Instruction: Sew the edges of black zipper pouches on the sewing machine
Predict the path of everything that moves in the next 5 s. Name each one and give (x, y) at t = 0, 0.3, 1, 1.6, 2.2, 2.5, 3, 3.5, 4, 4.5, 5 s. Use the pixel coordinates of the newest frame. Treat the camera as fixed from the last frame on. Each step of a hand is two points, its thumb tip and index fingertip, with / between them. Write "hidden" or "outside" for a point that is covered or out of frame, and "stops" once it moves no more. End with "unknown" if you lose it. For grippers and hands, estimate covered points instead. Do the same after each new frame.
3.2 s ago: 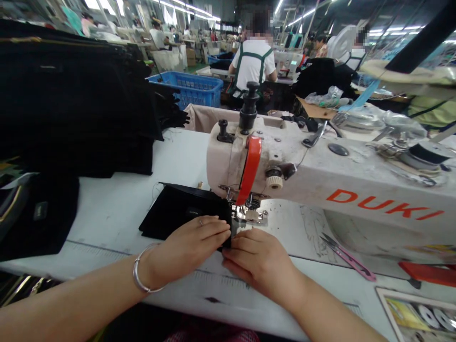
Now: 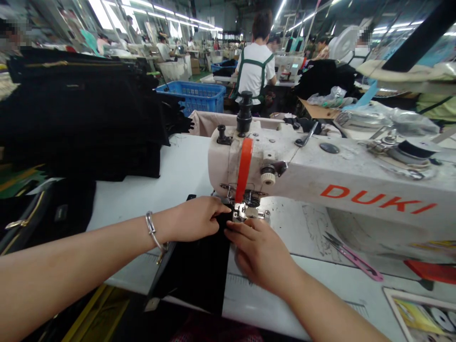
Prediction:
black zipper pouch: (194, 255) (195, 256) (198, 251) (199, 249) (204, 229) (207, 214) (210, 195) (210, 179) (204, 179) (185, 217) (191, 234)
left hand: (214, 222)/(229, 226) (221, 225)/(232, 226) (208, 302)/(220, 298) (211, 304)/(220, 307) (207, 279)/(221, 279) (216, 254)/(225, 255) (224, 225)/(229, 227) (229, 206)/(231, 208) (227, 209)/(232, 210) (223, 229)/(233, 219) (224, 266)/(233, 249)
right hand: (242, 252)/(223, 233) (242, 254)/(224, 237) (225, 313)/(218, 310) (227, 319)/(219, 313) (229, 296)/(220, 281) (231, 276)/(221, 260) (238, 244)/(231, 232) (240, 231)/(234, 219) (240, 231)/(234, 219) (240, 234)/(233, 228) (243, 243)/(232, 242)

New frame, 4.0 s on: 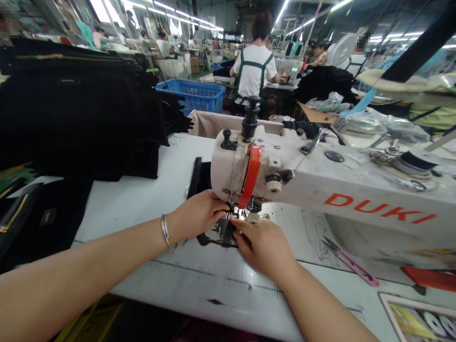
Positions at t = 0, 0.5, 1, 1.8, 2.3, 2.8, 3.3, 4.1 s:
black zipper pouch: (204, 181) (184, 220) (190, 238) (193, 202) (193, 199) (195, 193) (194, 190) (190, 191)
left hand: (226, 212)/(232, 213) (222, 233)/(233, 222) (223, 271)/(233, 254) (225, 226)/(231, 220) (227, 225)/(230, 227) (229, 215)/(231, 218) (228, 213)/(230, 217) (225, 211)/(228, 212)
right hand: (239, 235)/(233, 222) (240, 238)/(233, 232) (243, 247)/(231, 246) (248, 233)/(239, 223) (240, 232)/(237, 231) (243, 227)/(237, 225) (244, 226)/(235, 221) (240, 226)/(236, 224)

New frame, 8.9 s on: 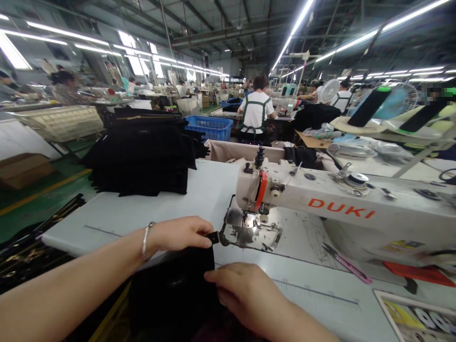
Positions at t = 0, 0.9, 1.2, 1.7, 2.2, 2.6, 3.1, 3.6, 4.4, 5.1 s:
black zipper pouch: (178, 290) (212, 222) (212, 223) (212, 221) (215, 221) (215, 222) (216, 215) (217, 214) (217, 200) (216, 198)
left hand: (213, 247)/(208, 250) (238, 227)/(247, 222) (239, 226)/(247, 223) (238, 244)/(245, 227) (234, 239)/(244, 233) (234, 246)/(246, 244) (236, 240)/(246, 238) (235, 242)/(244, 244) (243, 220)/(245, 223) (239, 215)/(244, 218)
right hand: (223, 286)/(204, 280) (245, 239)/(239, 237) (245, 240)/(239, 238) (250, 243)/(240, 239) (256, 237)/(257, 235) (246, 254)/(243, 257) (248, 251)/(243, 248) (250, 249)/(245, 248) (250, 248)/(244, 235) (250, 246)/(243, 235)

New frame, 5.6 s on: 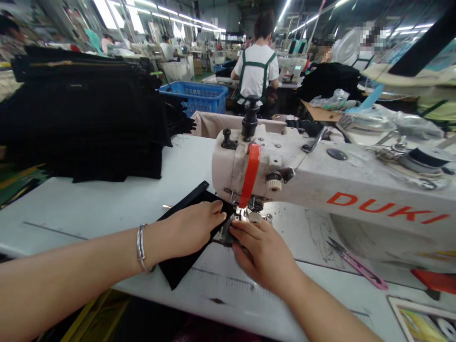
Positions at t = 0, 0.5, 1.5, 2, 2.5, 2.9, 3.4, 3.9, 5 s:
black zipper pouch: (191, 233) (193, 258) (198, 249) (198, 247) (198, 246) (198, 249) (198, 249) (205, 230) (211, 184)
left hand: (209, 224)/(226, 223) (217, 230)/(231, 229) (204, 307)/(219, 303) (204, 297)/(215, 300) (205, 303)/(214, 309) (202, 304)/(213, 310) (201, 314)/(217, 307) (205, 287)/(220, 285) (227, 214)/(230, 216)
right hand: (238, 245)/(229, 231) (241, 250)/(225, 235) (223, 320)/(217, 319) (221, 314)/(215, 310) (226, 320)/(219, 323) (223, 314)/(217, 313) (229, 310)/(221, 306) (229, 297)/(221, 287) (239, 235)/(235, 219)

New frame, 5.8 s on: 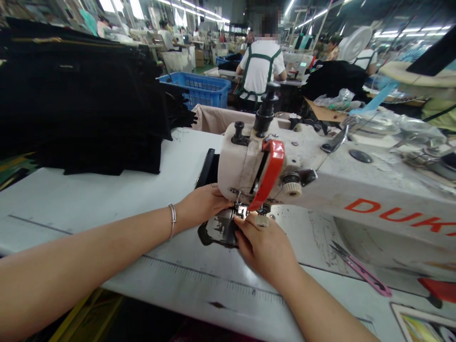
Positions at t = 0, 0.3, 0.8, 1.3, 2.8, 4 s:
black zipper pouch: (211, 175) (181, 211) (191, 232) (191, 237) (205, 186) (197, 191)
left hand: (230, 205)/(236, 206) (227, 219)/(231, 219) (223, 256)/(233, 243) (218, 272)/(230, 255) (223, 218)/(229, 217) (233, 213)/(235, 215)
right hand: (240, 232)/(235, 219) (242, 233)/(235, 220) (245, 247)/(234, 245) (246, 251)/(236, 250) (255, 225)/(255, 231) (249, 224)/(242, 222)

